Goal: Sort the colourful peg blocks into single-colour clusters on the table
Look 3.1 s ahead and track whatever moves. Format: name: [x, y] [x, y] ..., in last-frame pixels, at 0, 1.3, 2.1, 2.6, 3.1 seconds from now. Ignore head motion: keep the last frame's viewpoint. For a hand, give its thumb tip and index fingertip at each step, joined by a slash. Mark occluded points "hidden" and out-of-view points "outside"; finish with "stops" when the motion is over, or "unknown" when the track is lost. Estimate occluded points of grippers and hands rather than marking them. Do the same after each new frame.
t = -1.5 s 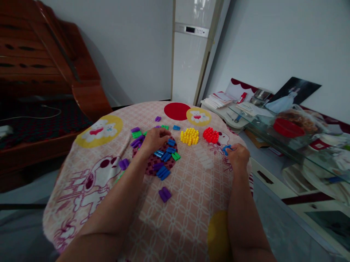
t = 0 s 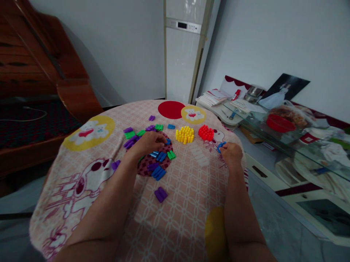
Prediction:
blue peg block: [161, 156] [216, 144] hidden hidden hidden
blue peg block: [159, 172] [159, 172] [159, 172] [158, 176] [222, 137]
left hand: [164, 145]/[167, 145] [179, 145]/[179, 141] [164, 167]/[169, 162] [158, 146]/[160, 142] [160, 144]/[161, 142]
right hand: [221, 148]/[222, 149] [218, 142]/[218, 141] [222, 141]/[220, 144] [159, 176]/[157, 175] [223, 139]/[225, 139]

